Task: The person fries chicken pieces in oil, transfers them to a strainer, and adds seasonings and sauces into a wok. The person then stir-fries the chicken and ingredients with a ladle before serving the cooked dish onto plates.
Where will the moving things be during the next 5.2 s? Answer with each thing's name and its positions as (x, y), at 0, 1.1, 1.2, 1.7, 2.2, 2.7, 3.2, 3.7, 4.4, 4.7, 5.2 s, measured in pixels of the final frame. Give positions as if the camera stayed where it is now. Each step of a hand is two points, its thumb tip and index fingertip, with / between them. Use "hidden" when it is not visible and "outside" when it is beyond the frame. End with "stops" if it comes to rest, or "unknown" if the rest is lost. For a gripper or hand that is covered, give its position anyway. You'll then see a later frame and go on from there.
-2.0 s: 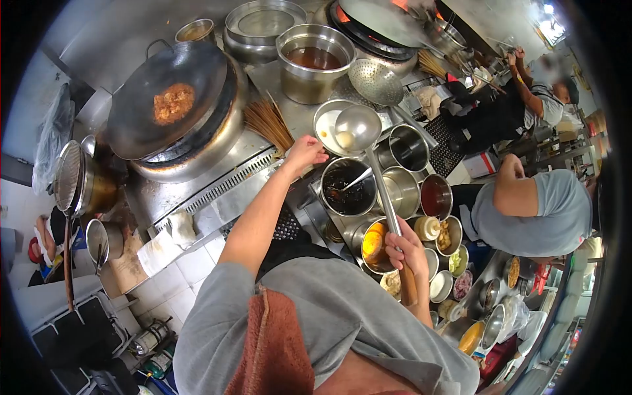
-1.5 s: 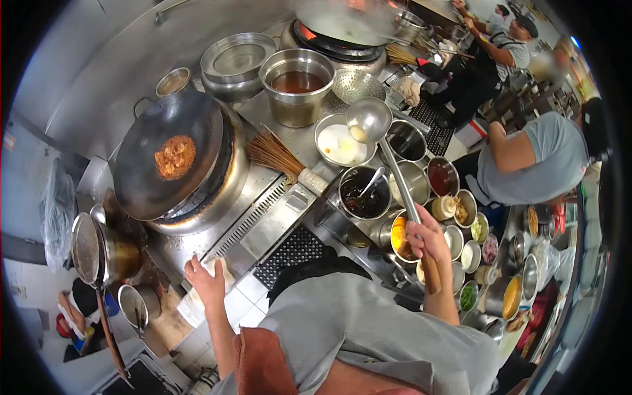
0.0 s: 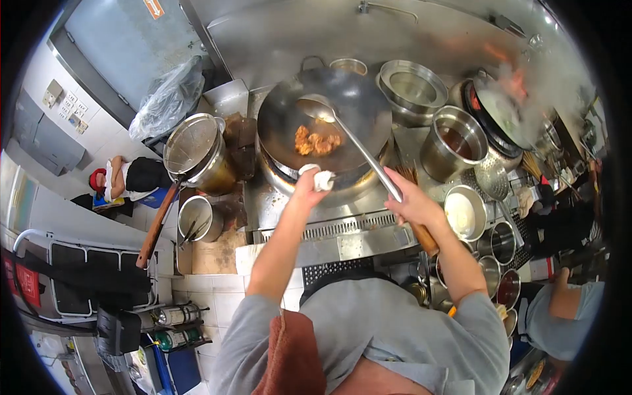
black wok: (324, 123) (324, 145) (324, 137) (321, 136) (322, 139) (323, 147) (324, 135) (326, 135) (321, 137) (321, 158) (323, 129)
steel ladle with wooden handle: (370, 160) (377, 180) (376, 181) (384, 198) (386, 186) (374, 169) (378, 187) (378, 200) (365, 208) (366, 196) (364, 204)
small white cloth: (319, 179) (326, 215) (314, 190) (314, 189) (313, 194) (327, 219) (321, 187) (314, 187) (308, 187) (317, 231) (312, 180)
sauced chicken pieces: (317, 142) (320, 109) (323, 122) (314, 138) (323, 126) (321, 101) (321, 130) (328, 136) (323, 140) (320, 116) (326, 132)
left hand: (318, 169)/(322, 168) (323, 198)/(324, 197) (314, 181)/(317, 181) (311, 176)/(316, 175) (309, 185)/(315, 185) (320, 202)/(327, 200) (315, 177)/(323, 177) (309, 173)/(318, 175) (303, 175)/(312, 178) (310, 212)/(316, 212) (307, 166)/(317, 167)
right hand: (390, 208)/(386, 172) (395, 215)/(386, 179) (392, 214)/(383, 179) (406, 235)/(397, 194) (404, 223)/(393, 203) (388, 211)/(381, 193) (393, 222)/(383, 204) (395, 237)/(387, 221) (376, 244)/(368, 226) (374, 246)/(370, 224) (357, 244)/(368, 219)

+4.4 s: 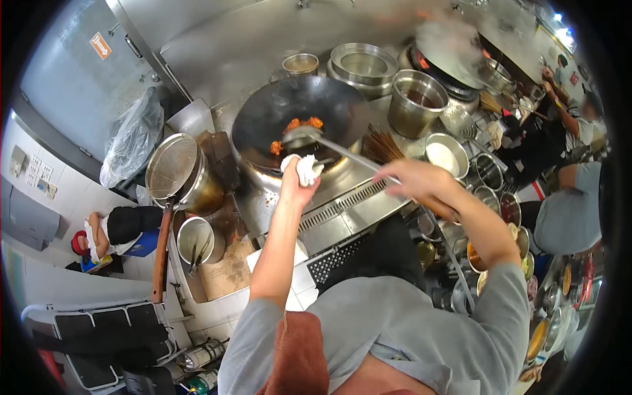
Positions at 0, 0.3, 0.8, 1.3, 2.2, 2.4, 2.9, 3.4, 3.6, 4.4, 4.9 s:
black wok: (300, 123) (306, 142) (300, 117) (312, 109) (303, 113) (298, 112) (302, 120) (303, 125) (310, 141) (303, 127) (313, 122)
steel ladle with wooden handle: (368, 164) (367, 152) (362, 166) (439, 122) (367, 126) (371, 136) (350, 151) (367, 162) (365, 150) (387, 148) (362, 161)
small white cloth: (304, 169) (327, 206) (305, 162) (304, 164) (305, 162) (303, 161) (316, 174) (306, 174) (335, 212) (311, 187) (328, 201)
sauced chicken pieces: (301, 126) (294, 104) (303, 120) (315, 109) (304, 111) (296, 122) (288, 107) (303, 129) (298, 100) (299, 131) (312, 110)
left hand: (296, 159)/(306, 159) (314, 191)/(320, 189) (296, 151)/(306, 150) (297, 153)/(306, 152) (299, 152)/(307, 152) (302, 150)/(307, 150) (312, 169)/(316, 167) (306, 167)/(313, 166) (325, 195)/(330, 191) (301, 173)/(314, 172) (329, 193)/(326, 188)
right hand: (389, 192)/(375, 179) (389, 193)/(378, 175) (369, 203)/(369, 180) (440, 146)/(437, 135) (377, 149)/(375, 129) (394, 170)/(386, 146) (372, 179)/(364, 150) (386, 190)/(374, 160) (385, 182)/(378, 148) (405, 183)/(397, 162) (371, 165)/(373, 174)

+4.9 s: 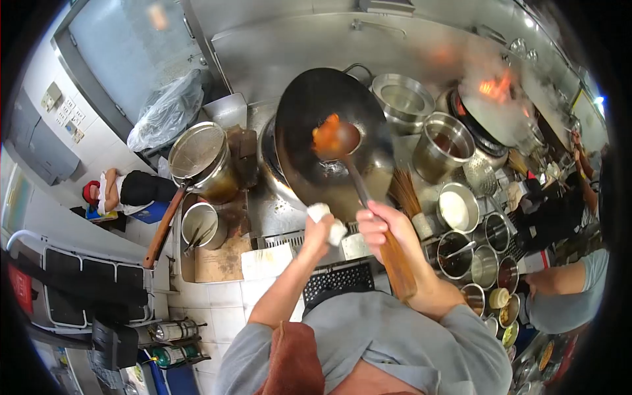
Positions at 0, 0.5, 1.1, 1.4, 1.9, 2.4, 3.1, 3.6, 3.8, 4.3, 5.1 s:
black wok: (334, 145) (367, 164) (360, 176) (358, 228) (327, 383) outside outside outside outside outside outside
steel ladle with wooden handle: (363, 196) (388, 220) (344, 260) (328, 341) outside outside outside outside outside outside outside
small white cloth: (329, 223) (338, 218) (289, 249) (271, 260) (248, 364) (260, 387) (262, 375) (262, 385) (268, 388) (276, 394) (274, 390)
sauced chicken pieces: (329, 136) (396, 192) (360, 201) (358, 289) outside outside outside outside outside outside outside
left hand: (332, 216)/(330, 211) (347, 216)/(350, 211) (297, 212)/(303, 217) (281, 254)/(286, 260) (253, 364)/(258, 366) (266, 389)/(268, 390) (268, 378)/(272, 379) (267, 389)/(271, 390) (273, 391)/(274, 392) outside (278, 393)/(283, 394)
right hand: (370, 201)/(370, 210) (375, 218)/(378, 227) (334, 267)/(334, 264) (306, 350)/(313, 337) outside outside outside outside outside outside outside

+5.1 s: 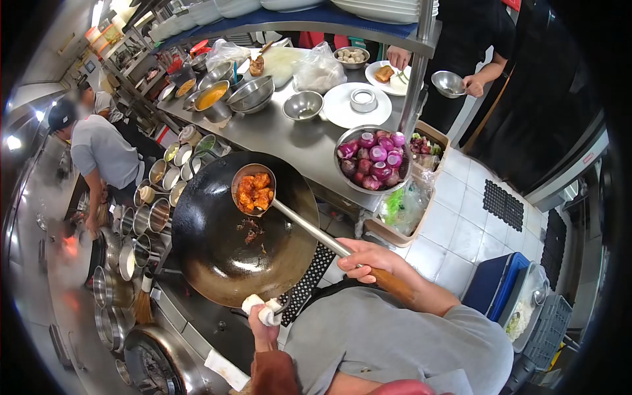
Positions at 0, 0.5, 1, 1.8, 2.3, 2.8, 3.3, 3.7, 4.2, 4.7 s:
black wok: (245, 230) (238, 232) (234, 230) (238, 223) (241, 224) (239, 224) (251, 200) (255, 195) (247, 215) (237, 228)
steel ladle with wooden handle: (320, 235) (310, 245) (290, 249) (301, 218) (306, 210) (304, 196) (319, 199) (359, 155) (370, 144) (374, 144)
small white cloth: (263, 310) (255, 310) (243, 306) (259, 298) (262, 300) (260, 299) (257, 282) (258, 279) (259, 294) (255, 301)
sauced chicken pieces: (255, 193) (249, 196) (247, 194) (244, 183) (254, 168) (258, 159) (259, 162) (291, 106) (344, 106) (348, 108)
left hand: (261, 305)/(264, 299) (251, 305)/(253, 300) (239, 301)/(241, 296) (257, 294)/(259, 289) (261, 297)/(267, 292) (258, 295)/(264, 289) (257, 278)/(261, 274) (253, 271)/(257, 269) (253, 288)/(257, 286) (251, 297)/(254, 297)
right hand: (343, 264)/(326, 248) (329, 272)/(314, 256) (310, 278)/(299, 262) (332, 242)/(318, 233) (340, 233)/(322, 221) (346, 226)/(325, 212) (352, 225)/(332, 213) (386, 185)/(365, 168) (369, 165)/(367, 155) (375, 168)/(375, 150)

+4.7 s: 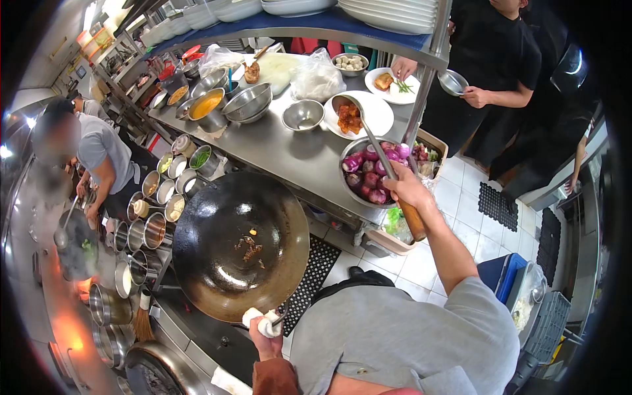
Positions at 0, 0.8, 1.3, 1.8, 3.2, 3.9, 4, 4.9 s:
black wok: (241, 247) (243, 247) (242, 251) (244, 254) (232, 271) (236, 272) (239, 269) (257, 169)
steel ladle with wooden handle: (383, 159) (396, 155) (399, 152) (393, 157) (292, 274) (293, 270) (288, 284) (400, 154)
small white cloth: (264, 321) (261, 320) (262, 321) (263, 325) (275, 320) (275, 325) (275, 324) (268, 253)
left hand: (259, 317)/(262, 317) (256, 316)/(260, 315) (257, 315)/(263, 314) (257, 319)/(262, 317) (270, 314)/(274, 312) (271, 320)/(274, 318) (271, 318)/(274, 316) (263, 245)/(267, 245)
right hand: (386, 184)/(383, 164) (399, 179)/(394, 163) (403, 176)/(397, 155) (397, 187)/(398, 162) (318, 290)/(307, 271) (316, 282)/(304, 268) (317, 288)/(303, 282) (412, 188)/(407, 161)

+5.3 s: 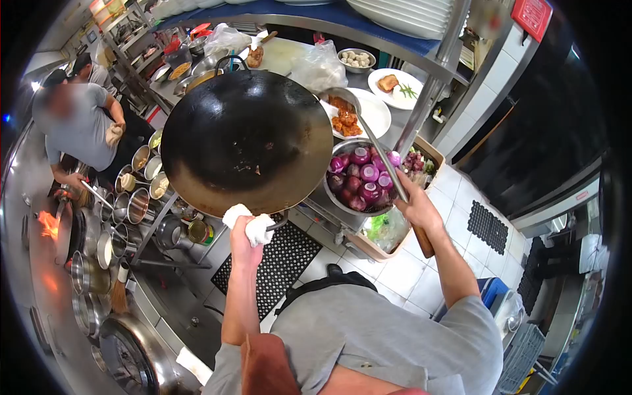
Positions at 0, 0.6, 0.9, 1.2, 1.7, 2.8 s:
black wok: (247, 144) (259, 135) (260, 131) (259, 131) (260, 128) (247, 116)
steel ladle with wooden handle: (387, 164) (393, 156) (393, 162) (395, 164) (395, 165) (374, 175)
small white cloth: (251, 224) (264, 218) (264, 214) (262, 211) (262, 208) (235, 188)
left hand: (249, 217)/(250, 219) (263, 209)/(265, 213) (262, 206)/(264, 210) (260, 204)/(262, 207) (259, 199)/(262, 202) (234, 181)/(236, 185)
right hand: (397, 202)/(399, 169) (404, 199)/(405, 167) (407, 203)/(407, 171) (407, 207)/(407, 179) (406, 213)/(408, 183) (375, 223)/(386, 191)

